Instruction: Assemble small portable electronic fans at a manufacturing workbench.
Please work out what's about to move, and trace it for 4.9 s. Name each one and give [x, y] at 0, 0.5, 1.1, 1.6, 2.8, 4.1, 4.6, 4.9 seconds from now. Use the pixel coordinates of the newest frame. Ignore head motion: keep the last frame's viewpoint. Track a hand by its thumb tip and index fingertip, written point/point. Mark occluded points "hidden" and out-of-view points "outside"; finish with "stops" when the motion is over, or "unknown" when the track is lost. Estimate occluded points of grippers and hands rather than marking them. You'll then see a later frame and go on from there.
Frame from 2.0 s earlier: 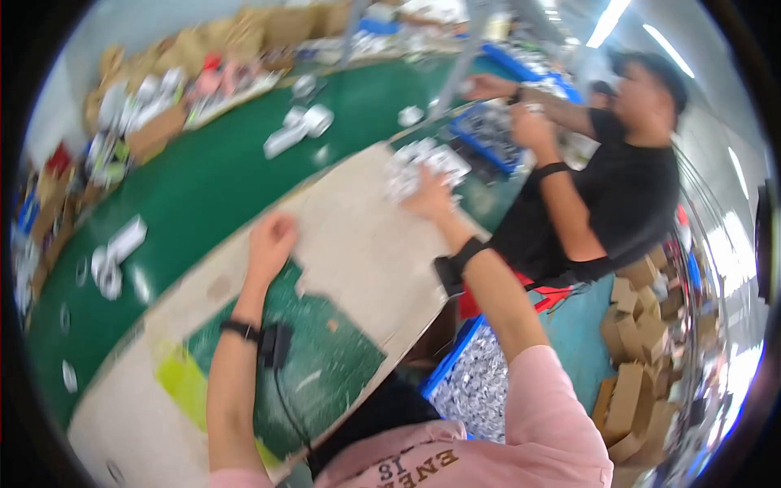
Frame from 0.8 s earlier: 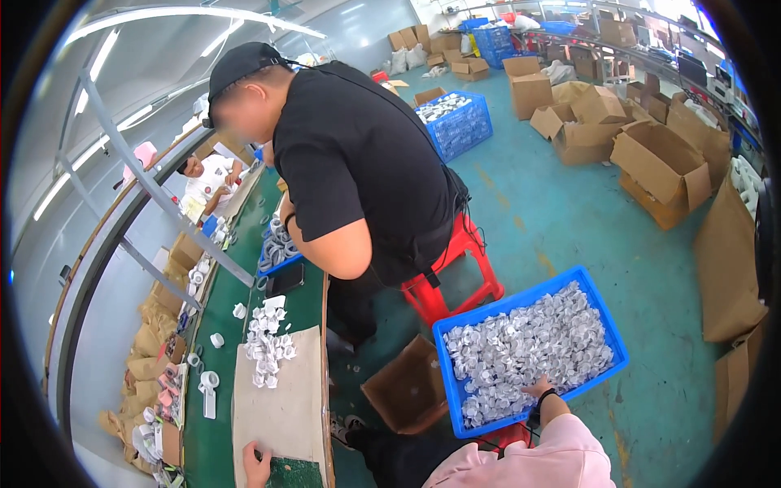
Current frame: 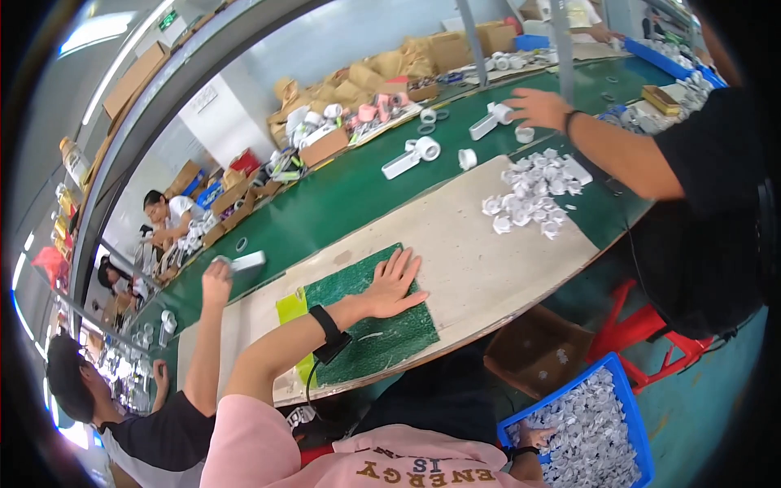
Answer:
handful of white fan blades: hidden hidden hidden [543, 446] [602, 252] hidden hidden hidden
white handheld fan: [411, 156] [411, 156] [411, 156] [411, 156] [411, 156] [401, 232] [394, 283] [411, 284]
left hand: [425, 296]/[416, 258] [521, 325]/[553, 336] [517, 279]/[533, 274] [530, 331]/[546, 321] [349, 420]/[400, 382] [380, 255]/[376, 239] [400, 261]/[388, 246] [416, 271]/[410, 263]
right hand: [522, 420]/[558, 427] [568, 436]/[554, 453] [530, 436]/[550, 448] [548, 435]/[560, 443] [604, 248]/[609, 232] unknown

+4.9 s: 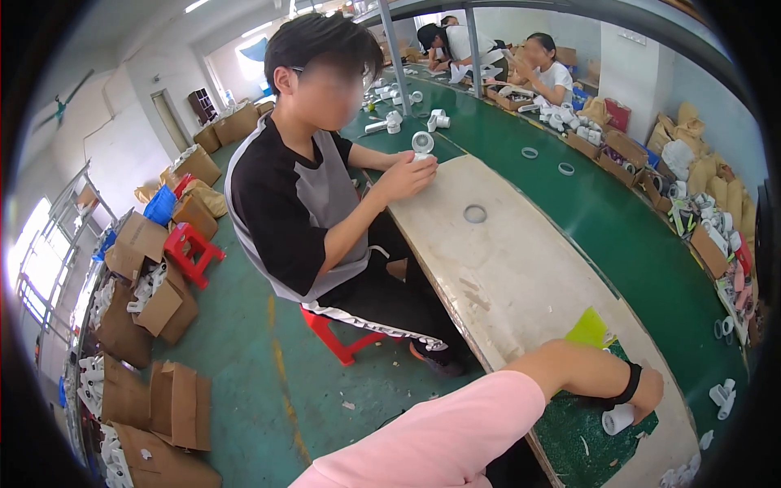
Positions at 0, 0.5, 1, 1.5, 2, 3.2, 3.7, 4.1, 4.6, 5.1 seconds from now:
white handheld fan: [617, 418] [637, 394] [654, 400] [657, 401] [659, 400] [662, 392] [661, 404] [667, 402] [668, 400] [676, 402]
white fan blade: hidden [695, 401] [668, 407] [665, 410] [665, 411] [662, 390] [664, 396] hidden hidden hidden
left hand: [629, 420]/[635, 406] [649, 398]/[662, 380] [650, 408]/[670, 386] [650, 416]/[673, 386] [651, 416]/[673, 386] [647, 396]/[661, 373] [652, 388]/[669, 379] [651, 398]/[672, 390] [653, 407]/[674, 395] [647, 424]/[679, 389]

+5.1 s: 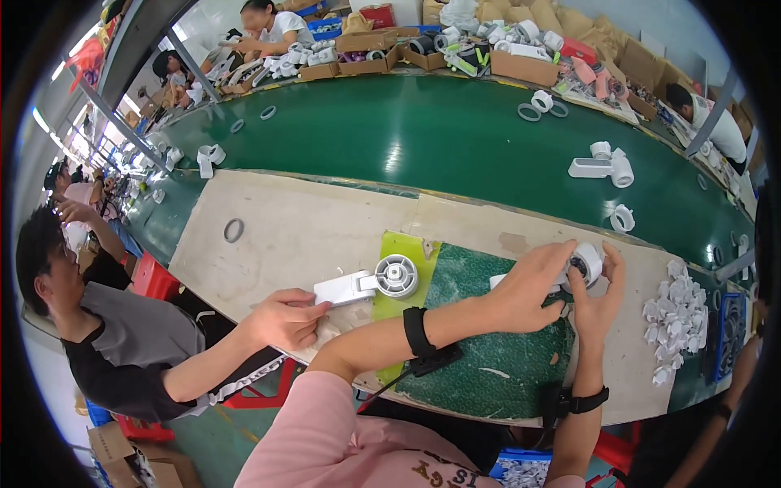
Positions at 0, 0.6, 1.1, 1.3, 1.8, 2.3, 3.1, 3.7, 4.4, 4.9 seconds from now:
white handheld fan: [576, 268] [425, 137] [346, 167] [346, 167] [346, 167] [346, 167] hidden hidden hidden hidden
white handheld fan: [370, 283] [370, 283] [398, 282] [462, 304] [561, 363] [549, 345] [551, 345] [556, 351] [568, 348] [573, 358]
white fan blade: hidden hidden hidden hidden hidden hidden [665, 368] [581, 353] [570, 362] [566, 372]
left hand: [560, 300]/[573, 241] [415, 180]/[404, 150] [402, 284]/[399, 240] [455, 301]/[467, 261] [586, 319]/[589, 323] [577, 307]/[579, 309] [571, 325]/[577, 308] [578, 328]/[575, 332] [575, 345]/[583, 335] [575, 360]/[581, 344]
right hand: [575, 272]/[604, 245] [591, 258]/[604, 237] [594, 257]/[601, 244] [615, 266]/[622, 253] [544, 386]/[592, 344] [547, 390]/[590, 352] [656, 376]/[662, 375] [564, 361]/[554, 360] [554, 367]/[528, 385] [546, 378]/[542, 380]

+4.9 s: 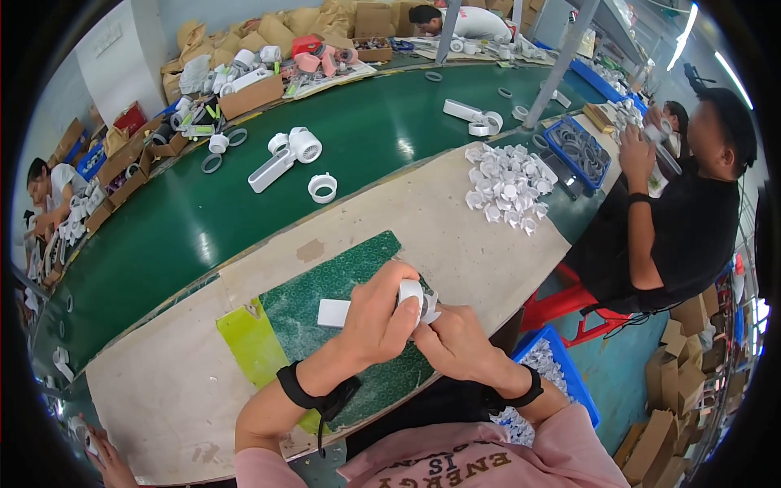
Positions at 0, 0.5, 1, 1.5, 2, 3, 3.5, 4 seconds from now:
white handheld fan: [403, 303] [398, 320] [386, 307] [400, 302] [199, 240] [177, 250] stops
white fan blade: [430, 309] [455, 350] hidden hidden hidden hidden hidden hidden
white handheld fan: [286, 156] [286, 156] [286, 156] [286, 156] [286, 156] [257, 162] [263, 176] [453, 146]
left hand: [415, 299]/[415, 281] [446, 345]/[441, 321] [367, 285]/[356, 272] [374, 307]/[348, 270] [170, 263]/[153, 269] [278, 190]/[256, 158] [257, 174]/[246, 166] [332, 164]/[337, 156]
right hand: [417, 327]/[419, 330] [434, 370]/[445, 367] [451, 303]/[460, 308] [447, 307]/[457, 312] [449, 311]/[460, 314] [461, 309]/[470, 313] [454, 304]/[463, 309] [452, 304]/[461, 307]

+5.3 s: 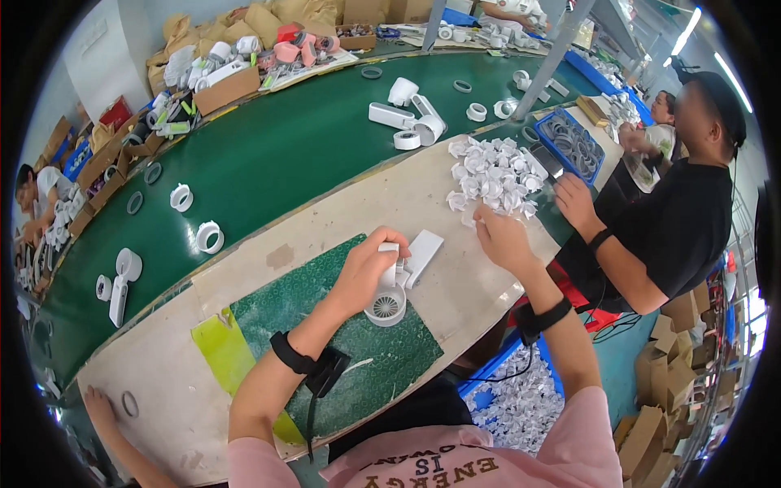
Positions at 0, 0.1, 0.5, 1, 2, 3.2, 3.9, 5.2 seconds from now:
white handheld fan: [398, 276] [394, 277] [395, 284] [389, 286] [409, 287] [239, 195] [204, 203] [204, 203]
white fan blade: [471, 220] [464, 233] [459, 231] [451, 244] [426, 282] [255, 169] hidden hidden
white handheld fan: [406, 126] [406, 126] [406, 126] [406, 126] [406, 126] [406, 126] [359, 147] [369, 207]
left hand: [392, 255]/[402, 248] [389, 254]/[401, 251] [397, 252]/[400, 255] [395, 249]/[396, 260] [400, 253]/[405, 259] [238, 156]/[237, 151] [367, 168]/[347, 174] [344, 226]/[376, 236]
right hand: [478, 232]/[480, 219] [472, 240]/[475, 227] [463, 243]/[469, 225] [454, 239]/[478, 215] [431, 261]/[426, 293] [401, 148]/[410, 149] [383, 167]/[385, 136] [492, 229]/[495, 219]

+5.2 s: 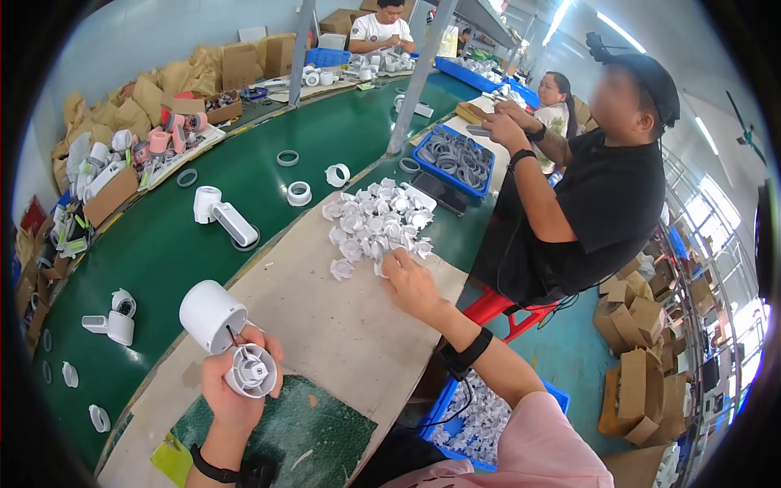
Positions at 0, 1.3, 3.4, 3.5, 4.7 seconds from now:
white handheld fan: [228, 337] [235, 354] [257, 373] [257, 373] [94, 305]
white fan blade: [383, 267] [299, 367] [314, 394] [314, 394] [138, 306]
left hand: [223, 348]/[259, 345] [263, 365]/[275, 351] [285, 387]/[296, 377] [285, 387]/[297, 377] [124, 295]/[124, 302]
right hand: [389, 280]/[389, 270] [294, 385]/[287, 340] [315, 390]/[302, 397] [315, 389]/[302, 397] [318, 388]/[323, 384]

